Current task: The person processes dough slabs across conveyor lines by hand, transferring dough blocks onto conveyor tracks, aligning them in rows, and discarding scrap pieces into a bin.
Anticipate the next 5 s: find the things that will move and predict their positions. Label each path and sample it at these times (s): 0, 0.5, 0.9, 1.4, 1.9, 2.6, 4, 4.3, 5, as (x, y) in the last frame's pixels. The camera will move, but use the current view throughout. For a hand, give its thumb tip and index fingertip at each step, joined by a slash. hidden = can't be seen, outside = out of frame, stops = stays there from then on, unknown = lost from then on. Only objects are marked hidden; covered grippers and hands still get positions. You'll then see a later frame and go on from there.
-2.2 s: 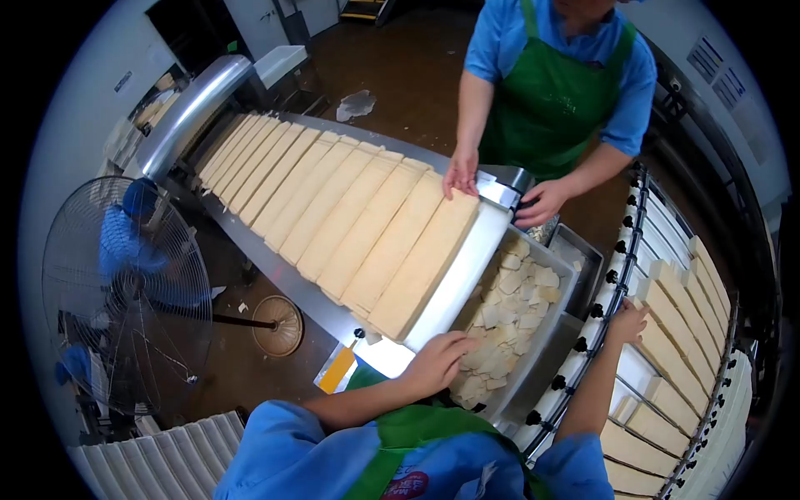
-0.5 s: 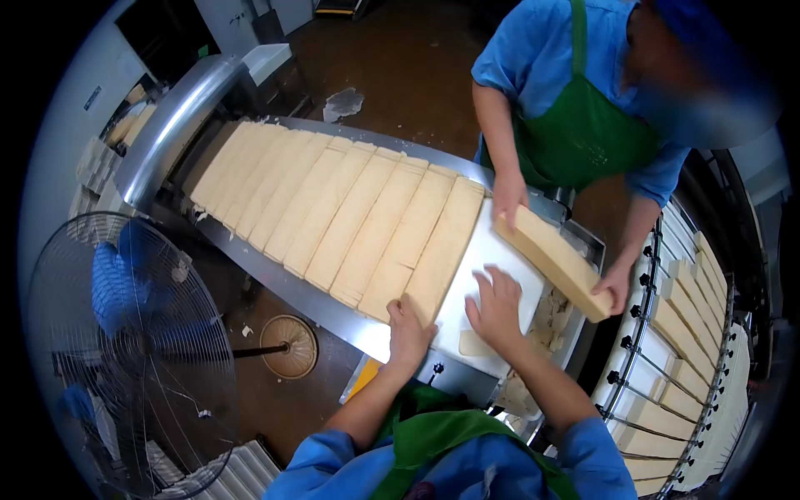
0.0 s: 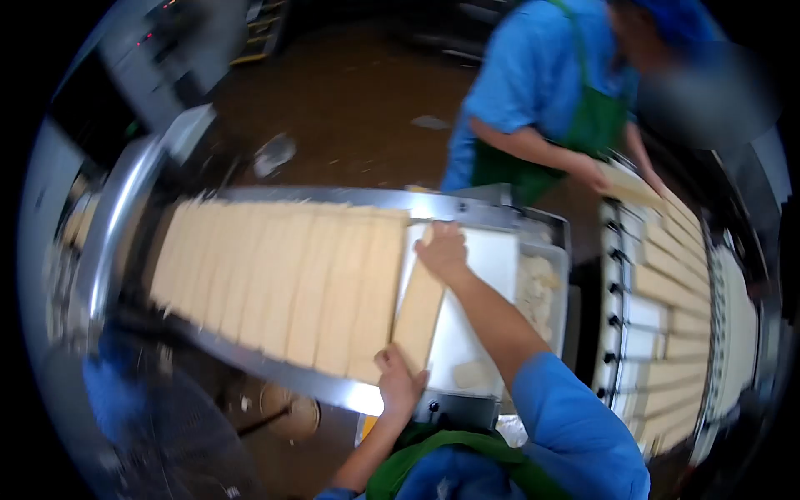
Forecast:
long dough slab: (420, 304) (561, 337) (615, 465) (637, 456) (667, 445) stops
long dough slab: (342, 290) (342, 290) (342, 290) (342, 290) (342, 290) (390, 296) (634, 304) (639, 308) (693, 352)
left hand: (425, 372)/(394, 346) (509, 378)/(512, 344) (570, 480)/(583, 479) (598, 474)/(607, 476) (604, 427)/(617, 415) (400, 375)/(361, 357) (627, 316)/(641, 291) (629, 317)/(639, 293) (583, 350)/(586, 332)
right hand: (420, 244)/(441, 224) (597, 324)/(616, 326) (647, 448)/(642, 452) (656, 443)/(660, 443) (660, 414)/(671, 410) (409, 292)/(421, 260) (669, 309)/(667, 318) (671, 310)/(669, 315) (637, 326)/(649, 309)

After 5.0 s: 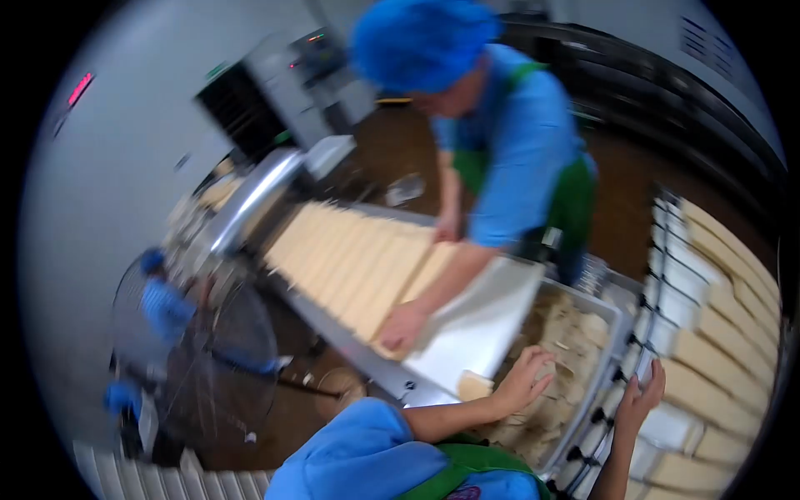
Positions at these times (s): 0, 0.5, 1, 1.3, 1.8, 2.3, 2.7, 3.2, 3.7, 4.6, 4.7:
long dough slab: (394, 281) (423, 295) (432, 306) (463, 318) (559, 367) (639, 412) (648, 417) (664, 422) hidden hidden hidden
long dough slab: (395, 283) (395, 283) (395, 283) (395, 283) (395, 283) (395, 283) (395, 283) (395, 283) (395, 283) (418, 297) (428, 297)
left hand: (547, 376)/(551, 355) (384, 343)/(357, 325) (381, 338)/(366, 311) (395, 343)/(388, 311) (484, 362)/(500, 324) (595, 407)/(624, 374) (608, 413)/(635, 383) (620, 421)/(642, 399) (468, 362)/(462, 334) (389, 344)/(374, 316) (392, 345)/(381, 317)
right hand: (635, 380)/(656, 362) (423, 307)/(427, 289) (411, 241)/(428, 228) (453, 257)/(483, 252) (616, 365)/(640, 390) (692, 420)/(688, 435) (695, 431)/(695, 439) (686, 419)/(700, 434) (618, 366)/(644, 354) (424, 245)/(442, 232) (438, 249)/(461, 237)

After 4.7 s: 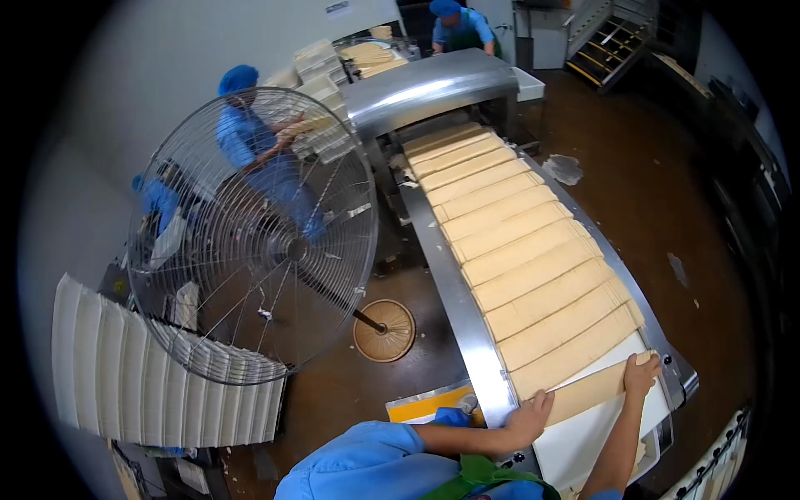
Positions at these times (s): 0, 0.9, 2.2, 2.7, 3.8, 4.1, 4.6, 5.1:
long dough slab: (592, 390) outside outside outside stops
long dough slab: (575, 352) (575, 352) (575, 352) (575, 352) (575, 352) (581, 356) (584, 372) (635, 465)
left hand: (540, 429)/(549, 393) outside outside unknown

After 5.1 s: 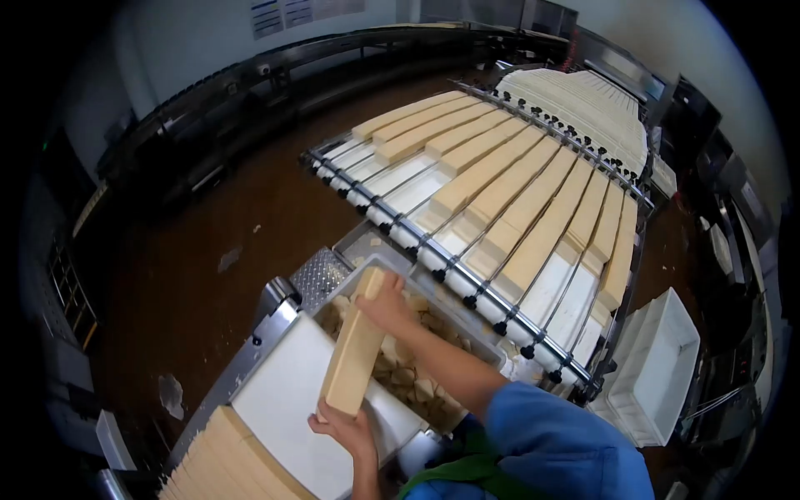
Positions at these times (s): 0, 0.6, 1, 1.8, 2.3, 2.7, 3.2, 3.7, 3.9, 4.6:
long dough slab: (354, 344) (377, 210) (411, 188) (426, 181) (426, 181) (426, 181) (426, 181) (426, 181) (426, 181) hidden
short dough block: hidden hidden (470, 221) (443, 241) (457, 231) hidden hidden hidden hidden hidden
thin oval dough scrap: hidden hidden hidden (440, 239) (451, 239) (434, 291) hidden hidden hidden hidden
left hand: (358, 412)/(322, 400) (357, 238)/(330, 211) (370, 217)/(357, 203) (444, 250)/(431, 232) (455, 247)/(442, 234) (441, 304)/(422, 291) (313, 404)/(290, 402) (317, 399)/(293, 396) (318, 398)/(295, 395) (327, 402)/(303, 396)
right hand: (359, 298)/(386, 272) (419, 173)/(432, 177) (386, 189)/(401, 181) (452, 224)/(457, 230) (467, 220)/(474, 211) (446, 230)/(464, 210) (347, 335)/(339, 320) (395, 371)/(380, 359) (421, 386)/(402, 373) (460, 387)/(451, 368)

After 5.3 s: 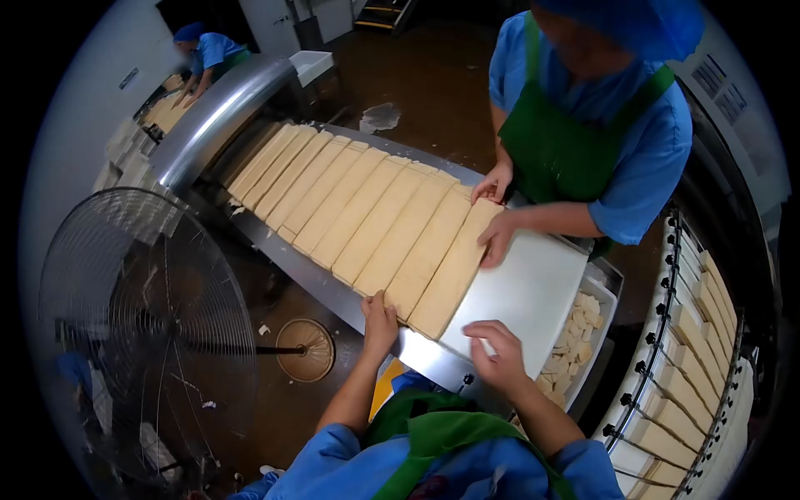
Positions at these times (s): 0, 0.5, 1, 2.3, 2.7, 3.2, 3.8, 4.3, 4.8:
long dough slab: (425, 252) (434, 251) (438, 256) (595, 484) (608, 483) (614, 483) (627, 486) stops
left hand: (390, 307)/(379, 292) (398, 303)/(390, 284) (422, 310)/(401, 282) (572, 496)/(599, 479) (592, 493)/(610, 483) (593, 492)/(611, 482) (599, 430)/(621, 415) (564, 436)/(586, 423) (522, 471)/(541, 463)
right hand: (476, 341)/(471, 333) (425, 238)/(436, 218) (446, 200)/(468, 194) (632, 482)/(625, 489) (643, 485)/(635, 490) (642, 489)/(639, 492) outside outside outside

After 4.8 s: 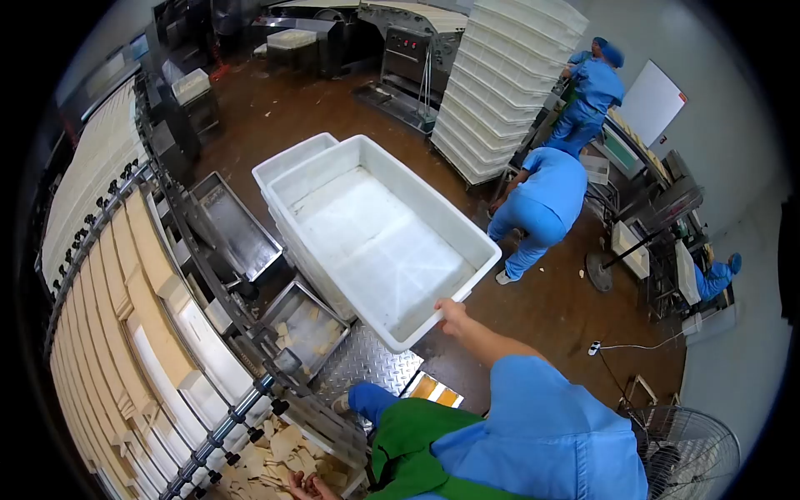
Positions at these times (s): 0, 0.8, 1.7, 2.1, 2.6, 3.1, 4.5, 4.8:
empty white plastic bin: (379, 241) (351, 223) (388, 279) (409, 313) (399, 374) (325, 427) outside (266, 498)
left hand: (315, 478)/(290, 474) outside outside outside (371, 435)/(384, 427) (343, 479)/(340, 489) (359, 494)/(362, 498) (367, 491)/(372, 493)
right hand: (435, 303)/(440, 301) (406, 276)/(409, 276) (441, 305)/(446, 304) (451, 329)/(452, 324) (468, 326)/(465, 320) (416, 339)/(406, 339) (325, 468)/(331, 457) (314, 474)/(317, 456)

